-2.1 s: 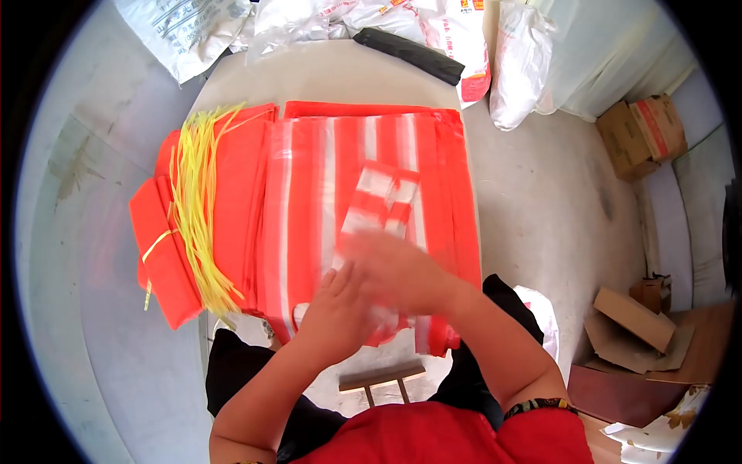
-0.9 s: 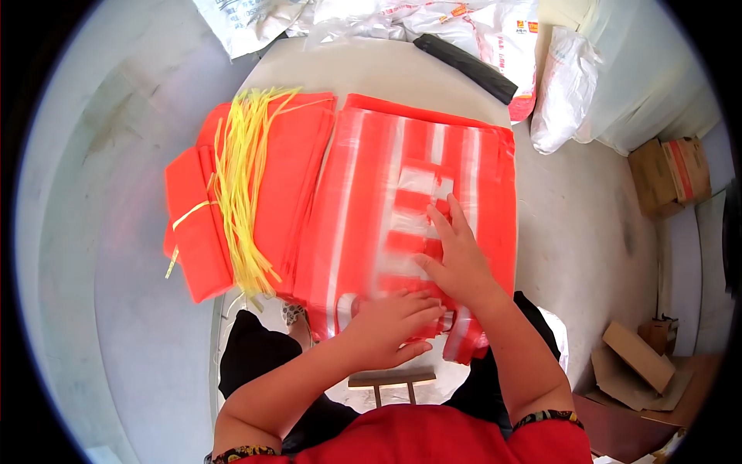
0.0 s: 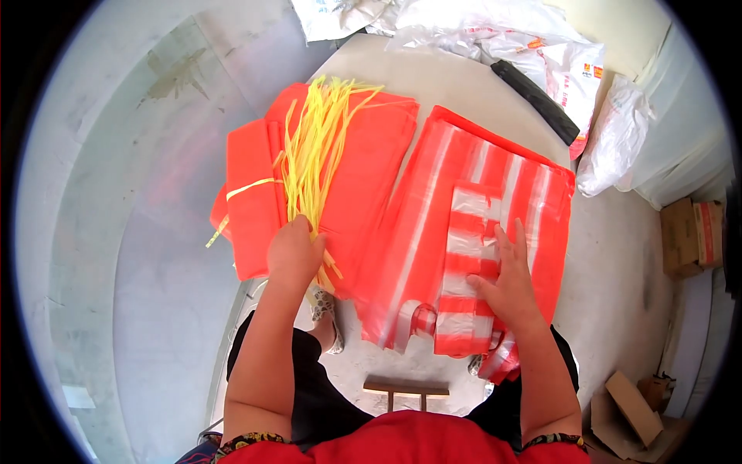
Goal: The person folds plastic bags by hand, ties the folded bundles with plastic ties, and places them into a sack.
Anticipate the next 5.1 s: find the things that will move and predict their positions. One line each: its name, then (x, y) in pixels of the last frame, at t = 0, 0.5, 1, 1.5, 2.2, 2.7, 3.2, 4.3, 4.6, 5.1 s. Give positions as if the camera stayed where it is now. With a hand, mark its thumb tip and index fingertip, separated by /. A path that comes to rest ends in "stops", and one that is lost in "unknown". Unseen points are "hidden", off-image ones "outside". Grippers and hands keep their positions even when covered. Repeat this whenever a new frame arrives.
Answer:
folded red-and-white striped bag bundle: (470, 267) (463, 270) (462, 270) (461, 269) (477, 272) (560, 275) (459, 252) (531, 290) stops
yellow plastic tie: hidden (311, 220) (363, 221) (404, 218) (421, 226) (450, 230) (423, 209) (494, 256) (529, 244) (497, 274)
left hand: (321, 239)/(306, 234) (311, 232)/(303, 237) (368, 245)/(358, 237) (434, 292)/(432, 281) (442, 279)/(442, 282) (504, 308)/(508, 292) (421, 269)/(423, 229) (494, 297)/(503, 275) (469, 267)/(472, 262) (490, 301)/(498, 293)
right hand: (475, 277)/(500, 226) (470, 281)/(492, 228) (466, 273)/(489, 225) (462, 281)/(492, 223) (464, 276)/(500, 224) (571, 256)/(592, 220) (480, 292)/(484, 288) (561, 304)/(551, 300) (545, 282)/(532, 266) (501, 295)/(500, 284)

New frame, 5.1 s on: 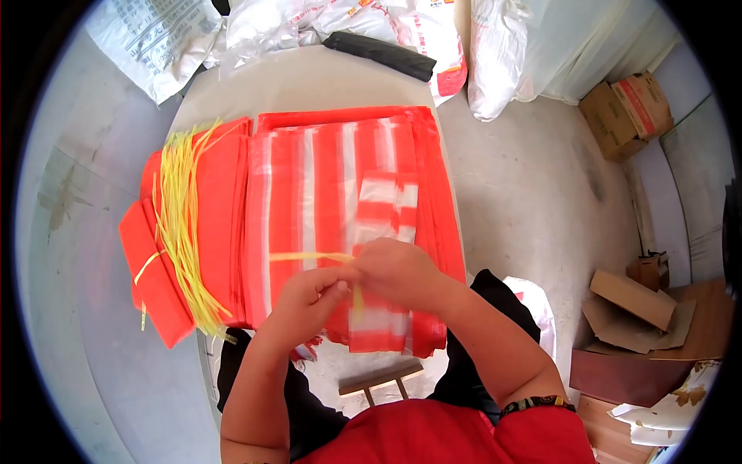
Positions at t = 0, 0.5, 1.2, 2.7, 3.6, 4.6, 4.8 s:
yellow plastic tie: (345, 259) (336, 262) (352, 266) (363, 256) (364, 243) (354, 245) (357, 253)
left hand: (347, 289)/(356, 276) (352, 264)/(359, 248) (357, 274)/(351, 268) (343, 265)/(332, 276) (318, 245)/(305, 216) (357, 267)/(352, 262) (352, 263)/(350, 258)
right hand: (360, 277)/(355, 266) (365, 270)/(364, 266) (374, 269)/(359, 251) (393, 249)/(394, 254) (362, 247)/(360, 246) (367, 260)/(359, 248) (368, 259)/(360, 244)

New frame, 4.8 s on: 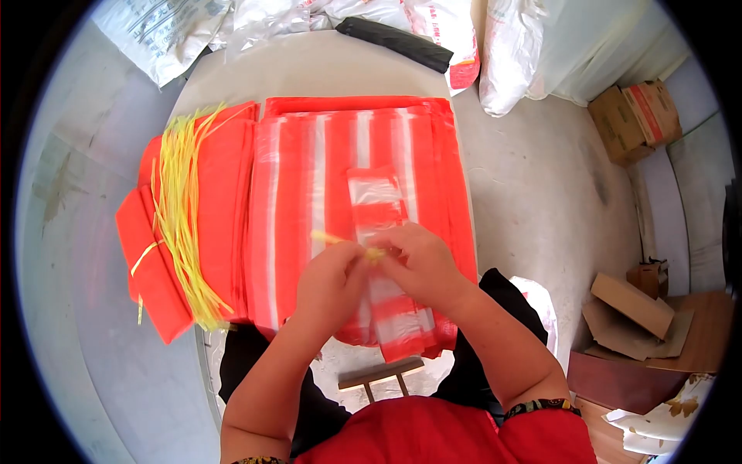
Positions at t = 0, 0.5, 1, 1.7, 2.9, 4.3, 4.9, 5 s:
folded red-and-white striped bag bundle: (386, 262) (384, 264) (386, 261) (381, 261) (390, 264) (433, 264) (557, 361) (554, 353)
yellow plastic tie: (371, 252) (370, 255) (378, 260) (374, 270) (390, 246) (422, 230) (565, 334) (560, 332)
left hand: (365, 262)/(363, 256) (361, 260)/(360, 260) (339, 259)/(334, 243) (366, 262)/(361, 250) (379, 266)/(377, 247) (420, 389)/(433, 358) (382, 407)/(379, 387) (383, 407)/(378, 386)
right hand: (383, 258)/(375, 242) (384, 269)/(375, 262) (408, 266)/(403, 224) (405, 244)/(412, 194) (427, 248)/(418, 218) (445, 263)/(439, 220) (565, 355)/(569, 327) (561, 352)/(568, 323)

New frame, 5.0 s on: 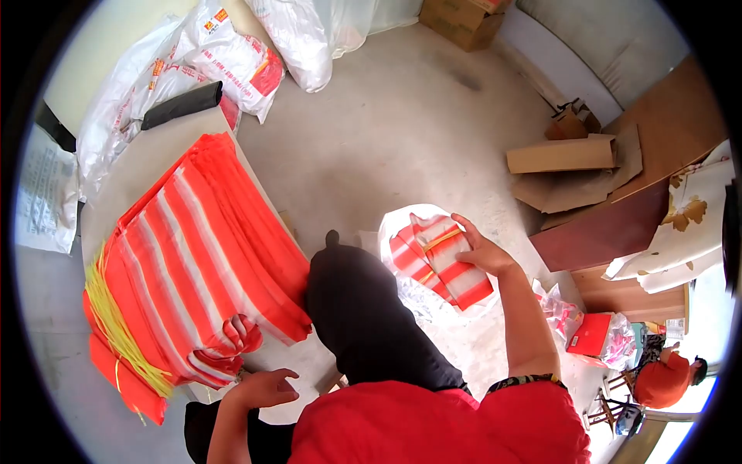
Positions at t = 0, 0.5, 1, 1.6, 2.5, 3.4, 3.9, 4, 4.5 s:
folded red-and-white striped bag bundle: (453, 262) (436, 267) (432, 261) (435, 260) (435, 260) hidden hidden hidden hidden
yellow plastic tie: (442, 239) (435, 268) (435, 265) (440, 258) hidden hidden hidden hidden hidden
left hand: (297, 397)/(294, 380) (299, 390)/(297, 378) (296, 387)/(291, 377) (300, 390)/(296, 380) (207, 360)/(199, 349) (184, 329)/(168, 302) (186, 331)/(182, 320) (175, 328)/(171, 316) (145, 335)/(143, 326)
right hand: (458, 257)/(450, 223) (451, 286)/(448, 278) (443, 277)/(444, 266) (390, 265)/(391, 253) (325, 192)/(320, 177) (216, 316)/(193, 316) (189, 318)/(191, 314) (195, 310)/(199, 309) (185, 285)/(188, 297)

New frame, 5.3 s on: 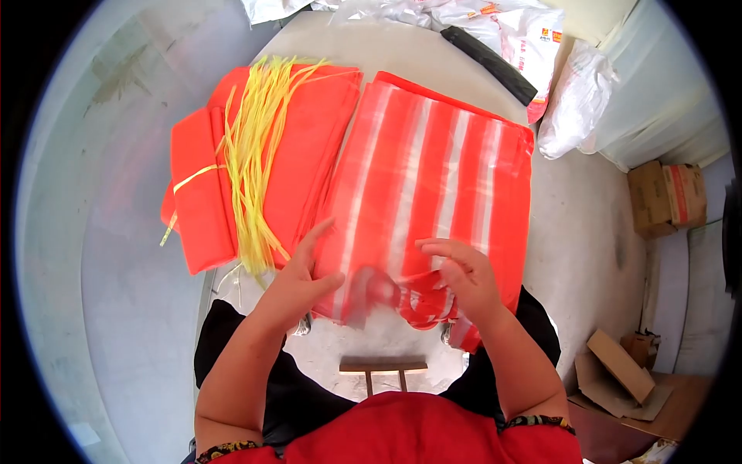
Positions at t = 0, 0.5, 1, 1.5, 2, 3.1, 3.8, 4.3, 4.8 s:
red-and-white striped plastic bag: (420, 203) (419, 214) (420, 209) (421, 206) (425, 207) (437, 199) (428, 198) stops
left hand: (341, 273)/(329, 219) (344, 293)/(355, 259) (356, 256)/(345, 237) (397, 277)/(415, 263) (397, 292)/(419, 270) (410, 276)/(422, 262) (395, 302)/(411, 288) (396, 303)/(428, 283) (399, 307)/(422, 294)
right hand: (436, 262)/(427, 251) (352, 335)/(334, 330) (415, 263)/(420, 237) (428, 262)/(427, 249) (435, 299)/(434, 295) (492, 307)/(484, 276) (466, 274)/(448, 248) (457, 263)/(440, 235) (452, 254)/(442, 235)

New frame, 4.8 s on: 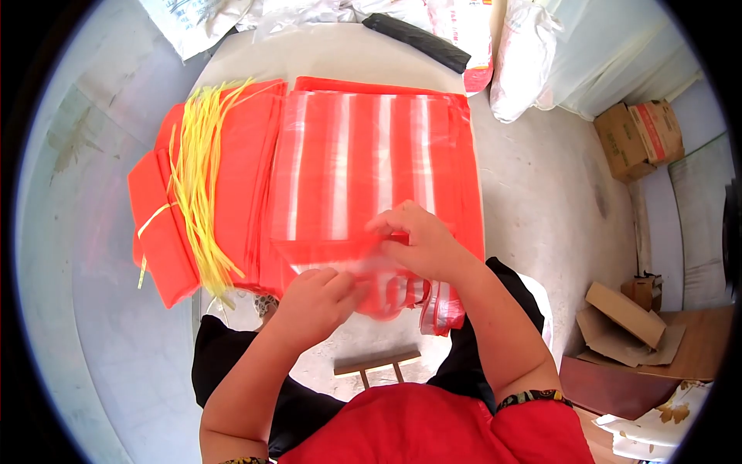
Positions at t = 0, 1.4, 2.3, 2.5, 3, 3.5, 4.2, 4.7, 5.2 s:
red-and-white striped plastic bag: (362, 191) (364, 185) (366, 178) (366, 177) (363, 203) (361, 201) (370, 200) (376, 197) (379, 206)
left hand: (345, 303)/(364, 286) (360, 258)/(357, 245) (337, 266)/(350, 242) (336, 264)/(346, 240) (310, 272)/(301, 257) (302, 246)/(294, 245) (296, 268)/(290, 244) (282, 265)/(292, 240) (288, 235)/(292, 231)
right hand: (384, 241)/(370, 224) (370, 236)/(359, 221) (380, 274)/(368, 252) (383, 265)/(371, 246) (399, 250)/(399, 254) (427, 232)/(424, 203) (441, 260)/(440, 244) (462, 245)/(447, 228) (466, 226)/(463, 212)

